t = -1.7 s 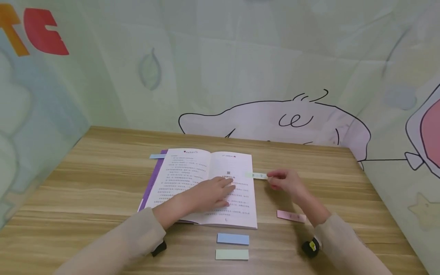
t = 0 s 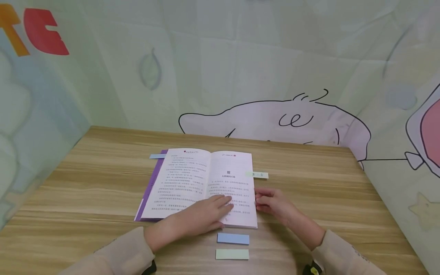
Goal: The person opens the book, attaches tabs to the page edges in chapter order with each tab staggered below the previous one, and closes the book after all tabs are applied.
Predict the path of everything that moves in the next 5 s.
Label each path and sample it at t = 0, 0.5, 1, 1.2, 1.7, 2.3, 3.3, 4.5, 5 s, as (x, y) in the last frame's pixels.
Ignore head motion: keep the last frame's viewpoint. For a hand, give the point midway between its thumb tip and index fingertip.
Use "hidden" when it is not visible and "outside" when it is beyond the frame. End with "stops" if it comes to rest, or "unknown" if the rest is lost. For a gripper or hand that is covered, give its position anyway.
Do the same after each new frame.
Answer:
pale green sticky tab: (258, 175) (258, 175) (260, 170) (259, 169) (252, 159) (240, 148) (194, 146) (155, 164) (155, 164)
right hand: (246, 193) (247, 192) (245, 188) (244, 185) (238, 179) (230, 177) (210, 180) (189, 207) (188, 208)

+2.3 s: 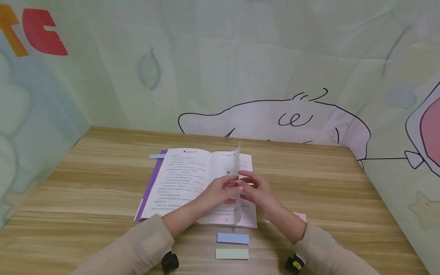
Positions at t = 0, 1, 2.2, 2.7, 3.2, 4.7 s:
pale green sticky tab: (239, 148) (194, 146) (154, 164) stops
left hand: (233, 181) (192, 176) (149, 184) (171, 180) (190, 175) (212, 201)
right hand: (229, 177) (210, 180) (189, 206) (188, 208) (189, 208) (237, 178)

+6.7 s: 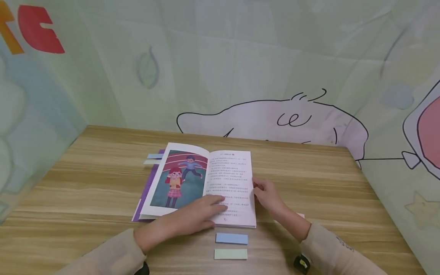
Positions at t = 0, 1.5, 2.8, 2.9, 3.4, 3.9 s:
left hand: (215, 214) (227, 185) (175, 172) (169, 172) (152, 178) (147, 184)
right hand: (243, 182) (218, 176) (197, 188) (195, 192) (190, 205) (188, 207)

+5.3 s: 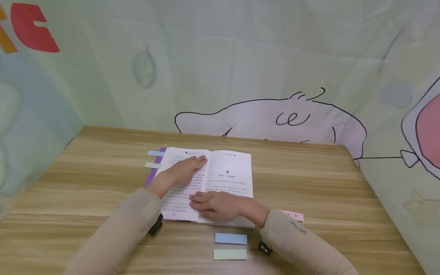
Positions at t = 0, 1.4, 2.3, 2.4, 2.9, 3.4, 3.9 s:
pink sticky tab pad: (291, 215) (291, 215) (291, 215) (291, 215) (286, 218) (283, 221) (285, 211)
pink sticky tab with writing: (291, 215) (291, 215) (291, 215) (291, 215) (286, 217) (283, 220) (285, 211)
left hand: (194, 162) (215, 165) (263, 204) (264, 208) (269, 217) (269, 219) (269, 209)
right hand: (188, 207) (217, 190) (268, 202) (271, 203) (277, 216) (276, 218) (276, 211)

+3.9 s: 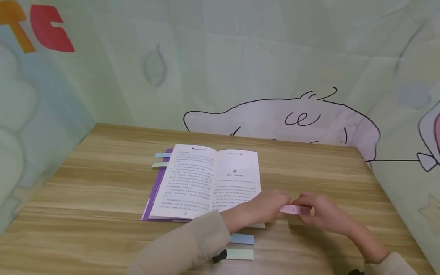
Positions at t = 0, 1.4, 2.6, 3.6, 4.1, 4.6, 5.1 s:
pink sticky tab pad: (294, 209) (257, 208) (240, 218) (240, 218) (240, 219) (241, 239) (238, 265)
pink sticky tab with writing: (294, 209) (258, 207) (241, 217) (239, 216) (242, 217) (246, 203) (248, 203)
left hand: (277, 209) (239, 209) (224, 218) (224, 215) (224, 218) (225, 236) (221, 261)
right hand: (284, 211) (248, 209) (233, 214) (236, 214) (240, 213) (245, 202) (247, 200)

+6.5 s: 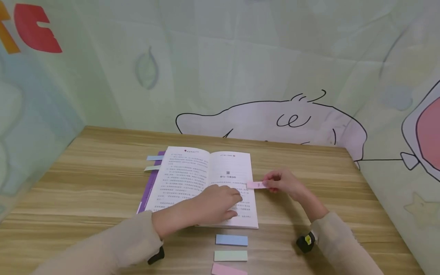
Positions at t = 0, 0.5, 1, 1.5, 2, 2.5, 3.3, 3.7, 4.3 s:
left hand: (231, 205) (236, 197) (245, 198) (245, 194) (244, 194) (241, 193) (239, 195) (240, 194) (232, 195)

